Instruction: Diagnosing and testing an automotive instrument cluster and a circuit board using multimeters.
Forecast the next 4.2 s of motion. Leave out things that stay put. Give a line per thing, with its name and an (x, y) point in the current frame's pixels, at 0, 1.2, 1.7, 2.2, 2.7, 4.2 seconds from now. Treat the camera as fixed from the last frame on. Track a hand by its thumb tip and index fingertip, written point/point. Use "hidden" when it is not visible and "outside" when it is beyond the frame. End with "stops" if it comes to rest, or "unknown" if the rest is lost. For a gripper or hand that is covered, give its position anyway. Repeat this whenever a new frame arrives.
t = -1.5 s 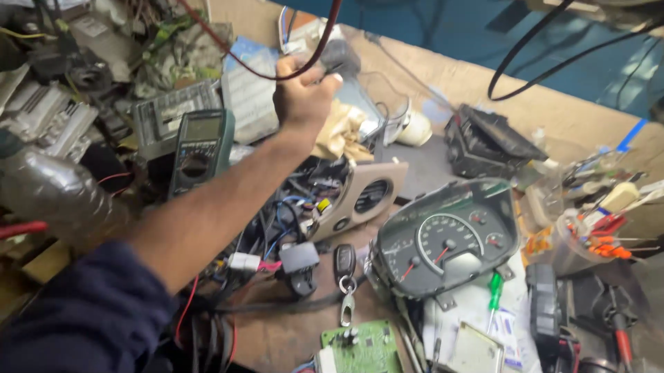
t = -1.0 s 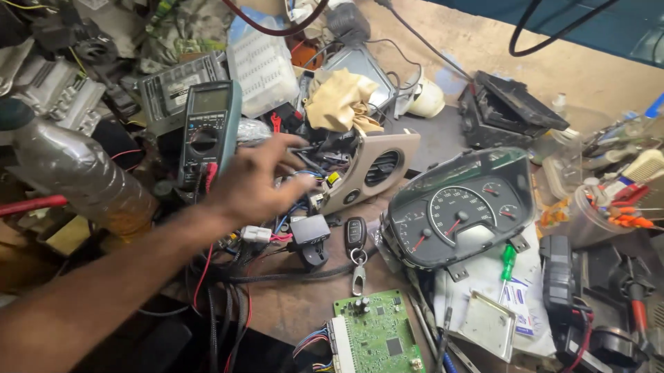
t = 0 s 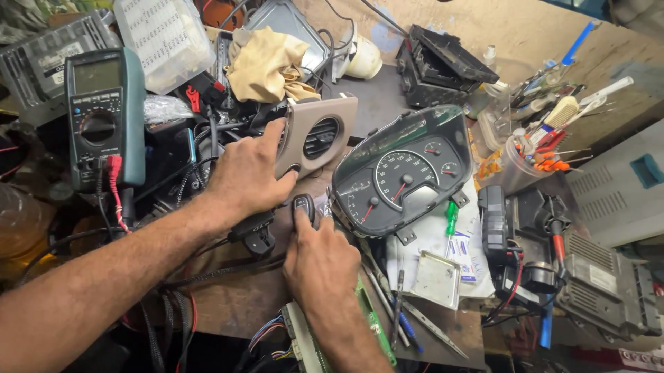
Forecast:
black car key fob with metal clip: (303, 208) (299, 191) (296, 194) (293, 198) (259, 219) (247, 215)
beige dashboard vent panel with start button: (315, 138) (312, 140) (310, 140) (308, 142) (295, 150) (295, 150)
left hand: (293, 174)/(279, 120) (284, 180)/(275, 127) (282, 179)/(274, 133) (279, 180)/(271, 130) (213, 156)/(207, 118) (100, 163)/outside
right hand: (294, 240)/(302, 210) (288, 205)/(321, 188) (283, 206)/(318, 193) (283, 209)/(315, 197) (282, 242)/(301, 227) (225, 243)/(242, 247)

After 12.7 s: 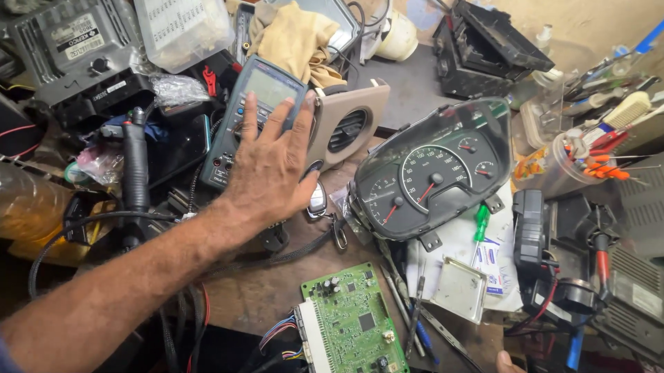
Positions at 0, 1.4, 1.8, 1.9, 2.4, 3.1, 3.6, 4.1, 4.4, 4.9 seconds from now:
black car key fob with metal clip: (316, 200) (316, 200) (316, 200) (316, 200) (316, 200) (325, 199) (321, 197) (320, 193) (320, 188) (322, 187)
left hand: (318, 175)/(304, 92) (310, 175)/(296, 85) (309, 175)/(299, 86) (309, 173)/(299, 86) (310, 177)/(296, 87) (310, 180)/(300, 99) (311, 182)/(298, 104) (312, 182)/(301, 107) stops

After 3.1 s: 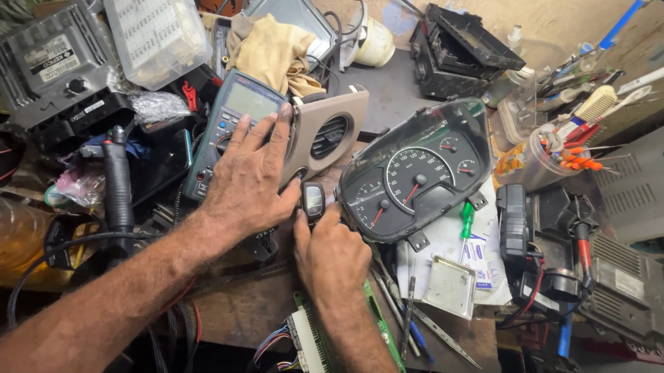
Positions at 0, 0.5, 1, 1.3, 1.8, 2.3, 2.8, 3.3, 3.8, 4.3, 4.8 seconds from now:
black car key fob with metal clip: (313, 200) (310, 198) (308, 195) (308, 190) (310, 189) (309, 188) (310, 187) (310, 190) (309, 193) (309, 194) (309, 186)
left hand: (297, 183)/(279, 103) (297, 184)/(279, 109) (299, 184)/(282, 111) (297, 184)/(281, 110) (296, 183)/(282, 113) stops
right hand: (299, 216)/(330, 221) (290, 213)/(334, 207) (282, 206)/(326, 207) (285, 207)/(323, 203) (291, 202)/(328, 200) (290, 208)/(327, 196) (291, 203)/(326, 198) (292, 204)/(327, 196) (289, 203)/(324, 206) (289, 203)/(324, 206) (291, 204)/(328, 194)

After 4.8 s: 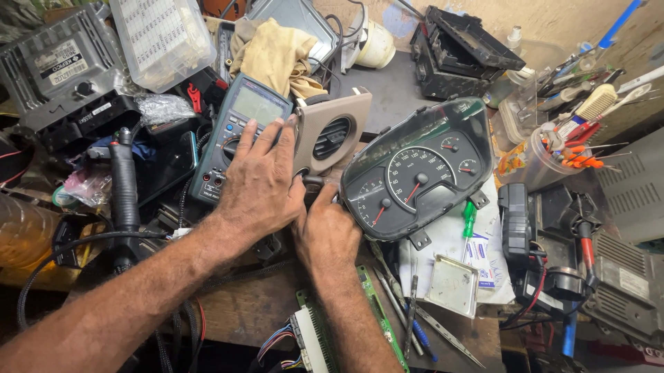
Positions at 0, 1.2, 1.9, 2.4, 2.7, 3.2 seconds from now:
teal digital multimeter: (241, 131) (242, 134) (243, 131) (242, 115) (236, 145) (236, 145)
black car key fob with metal clip: (313, 186) (315, 186) (317, 189) (313, 199) (305, 201) (305, 201)
left hand: (299, 180)/(286, 119) (303, 183)/(287, 116) (303, 182)/(287, 114) (282, 164)/(282, 116) (179, 201)/(184, 165) (153, 256)/(139, 191)
right hand: (295, 204)/(332, 194) (295, 207)/(334, 195) (295, 203)/(331, 199) (296, 229)/(332, 195) (290, 299)/(306, 264) (218, 283)/(243, 229)

